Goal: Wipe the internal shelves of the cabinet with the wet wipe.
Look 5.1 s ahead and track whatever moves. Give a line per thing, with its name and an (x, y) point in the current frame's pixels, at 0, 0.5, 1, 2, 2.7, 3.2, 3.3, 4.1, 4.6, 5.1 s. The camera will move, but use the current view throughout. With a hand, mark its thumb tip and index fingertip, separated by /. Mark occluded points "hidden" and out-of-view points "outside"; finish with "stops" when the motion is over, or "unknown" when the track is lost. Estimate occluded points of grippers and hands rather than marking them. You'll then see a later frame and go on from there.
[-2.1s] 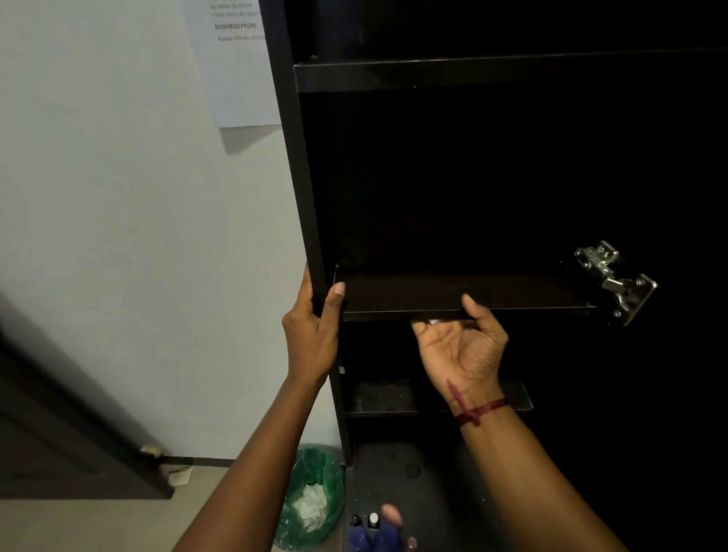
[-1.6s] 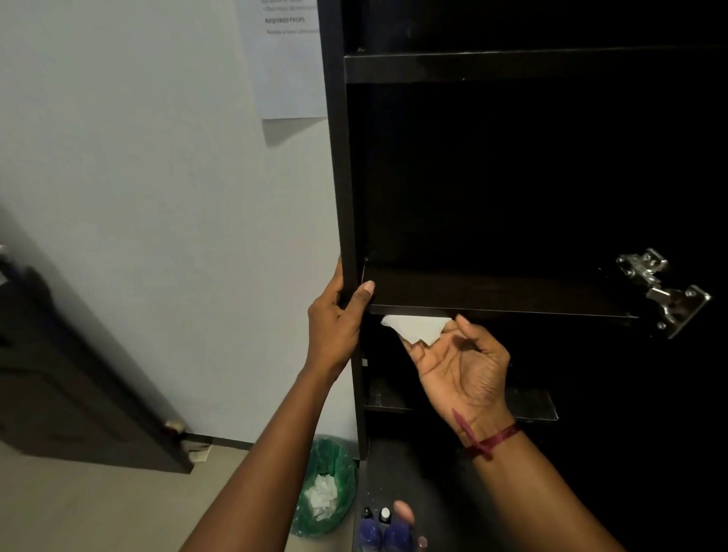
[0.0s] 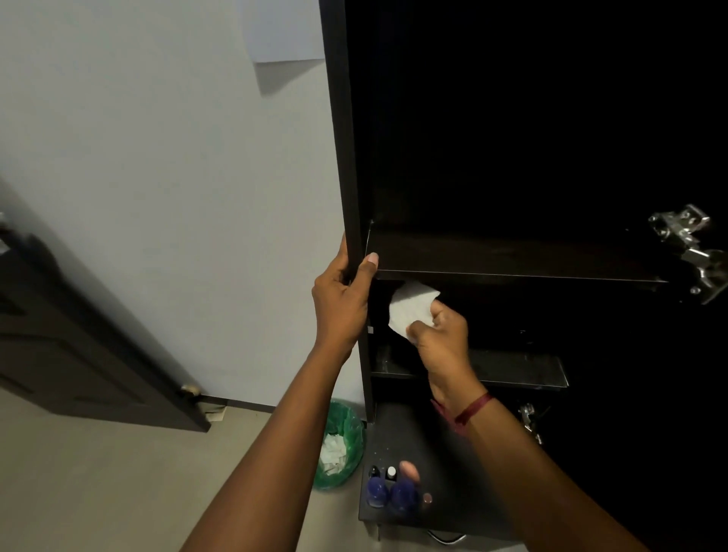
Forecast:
white wet wipe: (411, 307) (392, 317) (372, 327) (373, 341) (373, 335) (385, 353) (403, 346) (401, 341) (405, 359) (464, 354)
left hand: (374, 256)/(360, 239) (368, 258)/(363, 248) (366, 258)/(362, 254) (366, 260)/(363, 259) (367, 271)/(363, 269) (366, 281)/(352, 266) (365, 282)/(352, 268) (365, 284)/(352, 274) (366, 287)/(355, 278) (367, 289)/(356, 284)
right hand: (410, 331)/(402, 305) (353, 324)/(346, 295) (354, 356)/(352, 334) (407, 320)/(370, 321) (389, 331)/(371, 325) (384, 362)/(379, 356) (407, 362)/(402, 347) (380, 376)/(394, 334) (380, 405)/(396, 353) (437, 390)/(457, 347)

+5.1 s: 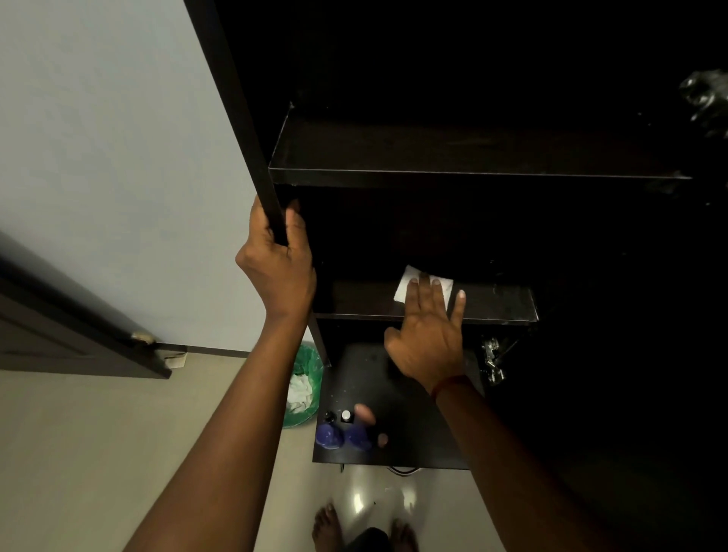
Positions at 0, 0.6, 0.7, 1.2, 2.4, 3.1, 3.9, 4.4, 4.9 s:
white wet wipe: (423, 288) (436, 279) (457, 283) (449, 287) (483, 292) (505, 301) (488, 301) (507, 301) (550, 279)
left hand: (288, 203)/(278, 200) (290, 207)/(278, 204) (290, 208)/(278, 205) (294, 212)/(282, 217) (294, 215)/(283, 213) stops
right hand: (391, 330)/(416, 281) (409, 318)/(433, 269) (424, 323)/(454, 274) (425, 318)/(451, 276) (451, 319)/(478, 281) (457, 311)/(508, 300) (445, 315)/(493, 296) (498, 339)/(504, 314) (546, 323)/(560, 304)

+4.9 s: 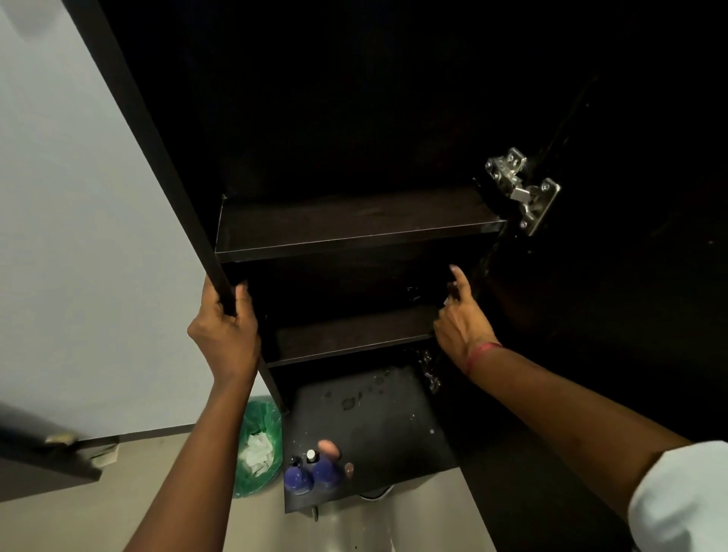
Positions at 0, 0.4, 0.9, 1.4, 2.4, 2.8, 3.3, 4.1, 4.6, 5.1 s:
white wet wipe: (450, 296) (454, 297) (459, 275) (460, 274) (450, 246) hidden hidden (332, 253) (335, 271) (421, 265)
left hand: (240, 283)/(230, 281) (240, 284)/(229, 274) (241, 285)/(224, 270) (240, 284)/(221, 269) (241, 283)/(227, 274) (239, 283)/(229, 277) (239, 283)/(230, 284) (239, 283)/(227, 280) (236, 284)/(228, 284) (236, 283)/(224, 279)
right hand: (455, 331)/(462, 314) (448, 353)/(441, 310) (445, 316)/(449, 275) (446, 320)/(447, 279) (450, 264)/(446, 249) (335, 256)/(349, 252) (284, 298)/(270, 260) (297, 291)/(318, 250) (322, 304)/(329, 265) (371, 280)/(413, 268)

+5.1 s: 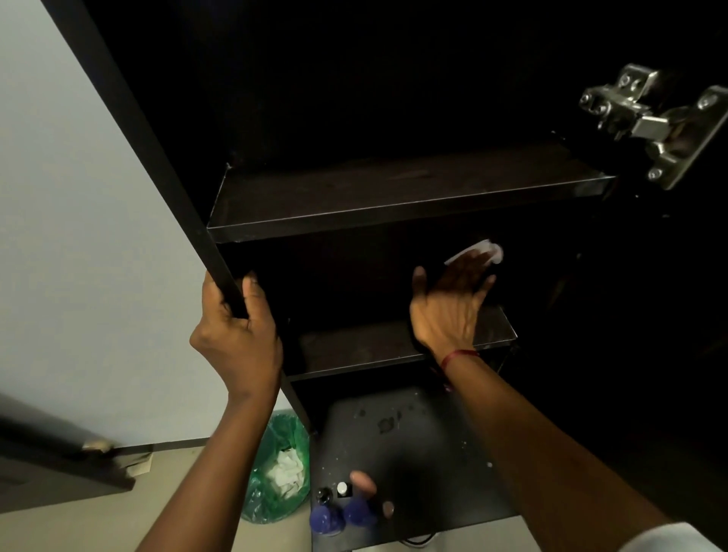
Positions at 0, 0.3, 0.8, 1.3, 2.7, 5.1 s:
white wet wipe: (475, 255) (361, 279) (405, 288) (402, 251) (413, 350) (381, 332)
left hand: (244, 274)/(232, 271) (245, 274)/(236, 274) (248, 276)/(238, 269) (247, 273)/(232, 259) (248, 291)/(238, 268) (257, 310)/(264, 320)
right hand: (413, 276)/(465, 261) (312, 311)/(354, 276) (363, 282)/(398, 278) (384, 287)/(399, 265) (405, 370)/(411, 355) (385, 355)/(386, 327)

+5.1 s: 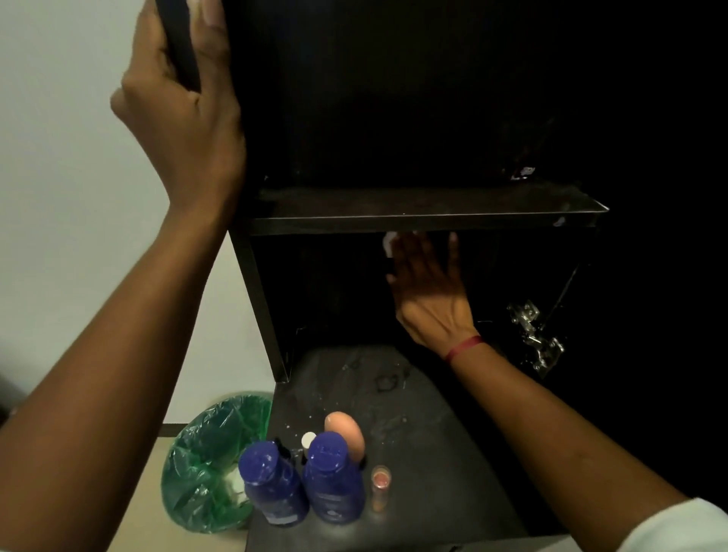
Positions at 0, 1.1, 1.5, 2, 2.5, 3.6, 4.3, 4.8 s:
white wet wipe: (394, 244) (301, 278) (423, 276) (436, 309) (327, 322) (289, 240) (299, 340) (328, 334)
left hand: outside/(205, 37) (240, 209)/(256, 231) (239, 214)/(253, 237) (243, 228)/(259, 247) (242, 232)/(256, 252) (248, 236)/(253, 239) (249, 241)/(254, 244) (254, 250)/(254, 245)
right hand: (395, 277)/(401, 240) (311, 326)/(302, 288) (406, 317)/(428, 281) (385, 305)/(414, 301) (305, 352)/(327, 318) (296, 266)/(291, 224) (291, 368)/(289, 353) (329, 354)/(319, 337)

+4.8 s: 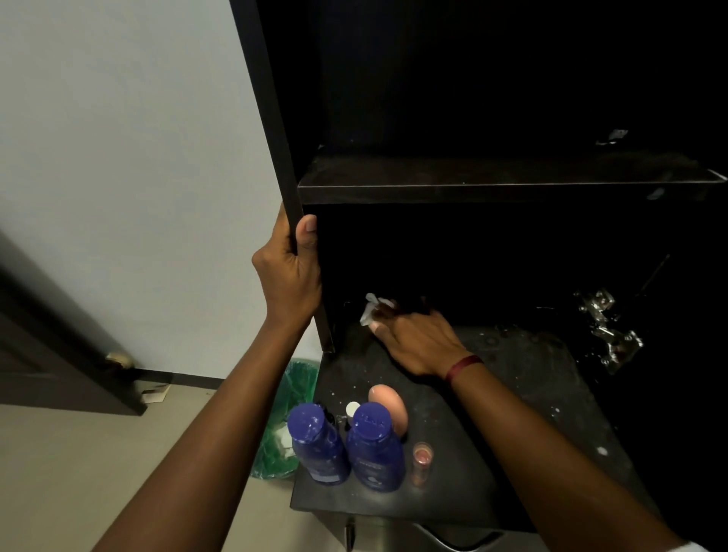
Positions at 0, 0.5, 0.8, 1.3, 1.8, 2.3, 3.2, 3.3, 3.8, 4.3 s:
white wet wipe: (375, 308) (359, 354) (368, 329) (388, 353) (411, 325) (399, 353) (471, 358) (515, 348) (545, 344) (479, 310)
left hand: (308, 218)/(308, 215) (309, 223)/(307, 212) (308, 221)/(307, 213) (312, 233)/(308, 228) (312, 237)/(311, 238) (319, 266)/(317, 270) (320, 275)/(319, 282) (319, 276)/(317, 279) (318, 278)/(313, 273) (319, 277)/(315, 271)
right hand: (376, 328)/(366, 311) (361, 372)/(360, 368) (388, 346)/(365, 318) (390, 376)/(385, 352) (407, 346)/(412, 314) (400, 375)/(391, 348) (464, 386)/(470, 353) (497, 371)/(520, 347) (498, 355)/(553, 347) (447, 323)/(463, 328)

